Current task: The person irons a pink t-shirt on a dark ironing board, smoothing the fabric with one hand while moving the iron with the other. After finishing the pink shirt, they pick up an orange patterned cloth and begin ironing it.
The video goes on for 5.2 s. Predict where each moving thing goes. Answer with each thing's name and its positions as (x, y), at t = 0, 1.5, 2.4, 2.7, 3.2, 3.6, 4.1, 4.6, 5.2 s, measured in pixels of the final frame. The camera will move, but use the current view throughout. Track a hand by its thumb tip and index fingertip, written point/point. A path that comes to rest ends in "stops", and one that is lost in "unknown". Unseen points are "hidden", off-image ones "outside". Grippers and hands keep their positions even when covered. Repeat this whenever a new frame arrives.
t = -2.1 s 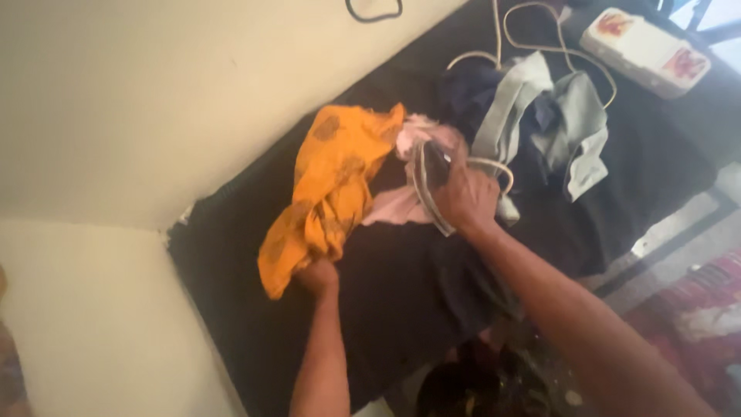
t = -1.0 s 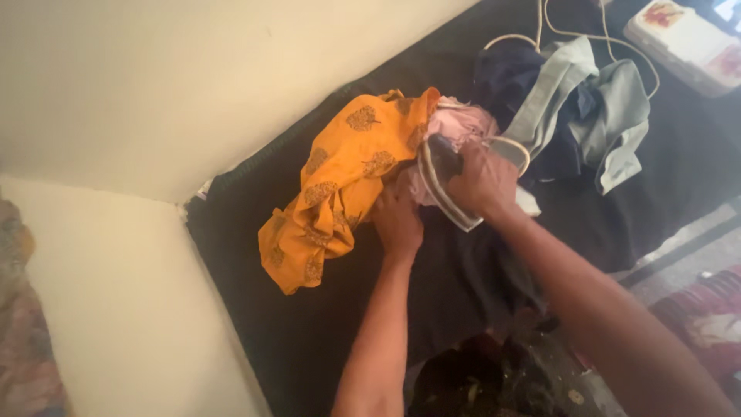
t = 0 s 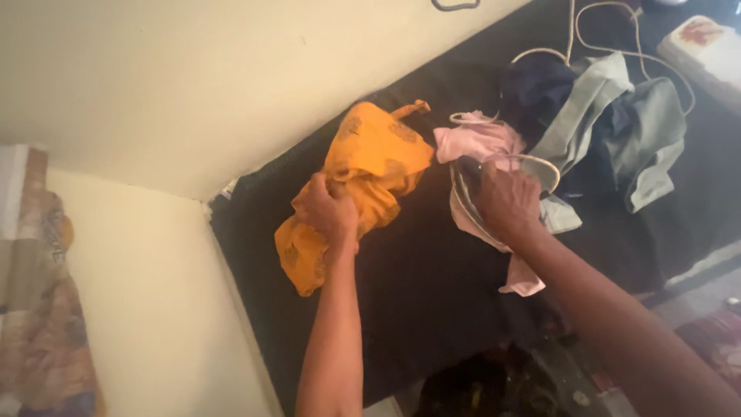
orange patterned garment: (353, 185) (328, 180) (331, 212) (343, 215) stops
pink t-shirt: (480, 156) (480, 156) (480, 156) (480, 156) (478, 206) (502, 156) (519, 65) (537, 88) (542, 92)
clothes iron: (480, 199) (485, 186) (464, 206) (438, 230) (449, 235) (450, 229) (446, 231) (445, 228) (439, 231)
left hand: (340, 172)/(337, 176) (336, 228)/(332, 229) (396, 218)/(397, 219) (421, 209)/(417, 220) (452, 209)/(432, 210) (449, 207)/(426, 203) (444, 205)/(417, 194) (442, 206)/(418, 205) (404, 228)/(390, 212)
right hand: (464, 169)/(488, 171) (409, 223)/(394, 189) (443, 189)/(470, 175) (425, 210)/(439, 202) (474, 172)/(480, 150) (516, 109)/(526, 96) (566, 72)/(585, 53) (550, 103)/(549, 87) (417, 203)/(427, 178)

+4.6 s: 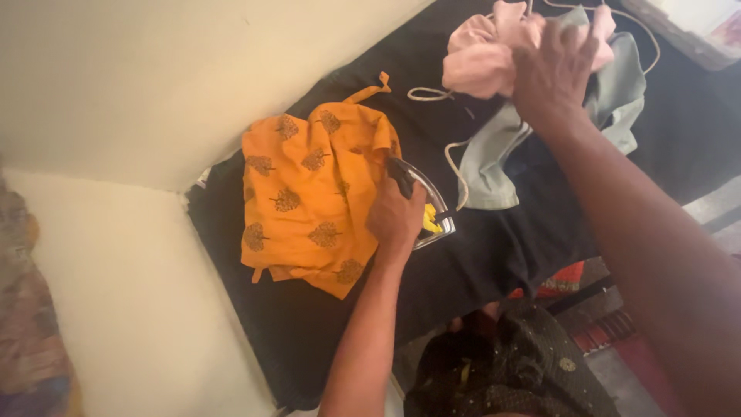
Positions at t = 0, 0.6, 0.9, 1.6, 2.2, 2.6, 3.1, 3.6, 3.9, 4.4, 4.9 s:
orange patterned garment: (315, 195) (315, 193) (313, 192) (317, 188) (329, 164) (319, 171) (317, 197) (322, 194) (323, 212) (320, 184) (333, 190)
clothes iron: (420, 206) (410, 209) (434, 189) stops
left hand: (420, 184)/(396, 184) (383, 208)/(367, 193) (376, 230)/(378, 223) (284, 221)/(259, 219) (316, 218)/(297, 209) (244, 251)/(234, 249) (321, 234)/(306, 210) (327, 216)/(285, 188) (355, 224)/(329, 215) (319, 217)/(316, 214) (325, 214)/(319, 198)
right hand: (524, 73)/(523, 56) (393, 182)/(402, 156) (423, 161)/(431, 128) (377, 221)/(360, 196) (366, 187)/(363, 164) (396, 152)/(394, 138) (386, 160)/(379, 156) (385, 189)/(370, 169) (356, 172)/(354, 163) (365, 192)/(356, 165) (350, 218)/(340, 198)

